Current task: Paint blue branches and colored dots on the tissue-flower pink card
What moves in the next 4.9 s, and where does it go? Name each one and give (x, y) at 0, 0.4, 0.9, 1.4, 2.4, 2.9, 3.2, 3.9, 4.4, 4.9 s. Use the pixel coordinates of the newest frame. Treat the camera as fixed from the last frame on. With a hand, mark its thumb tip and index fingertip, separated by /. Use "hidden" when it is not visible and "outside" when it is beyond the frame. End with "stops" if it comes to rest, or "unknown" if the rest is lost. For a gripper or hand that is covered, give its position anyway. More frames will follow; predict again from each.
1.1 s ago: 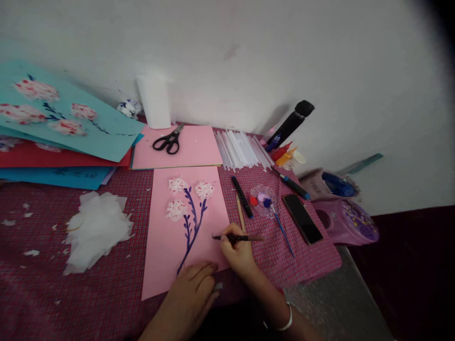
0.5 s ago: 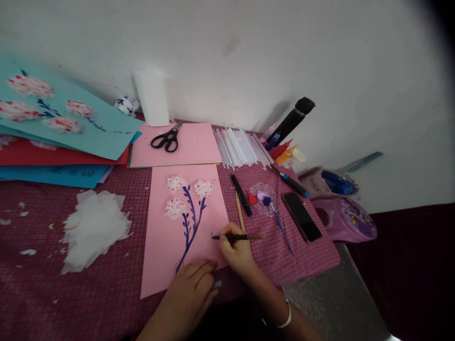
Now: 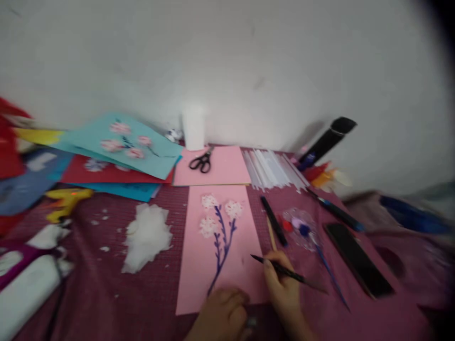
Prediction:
left hand: (248, 324)/(244, 312) (245, 306)/(242, 302) (243, 312)/(246, 312) (239, 311)/(245, 315) stops

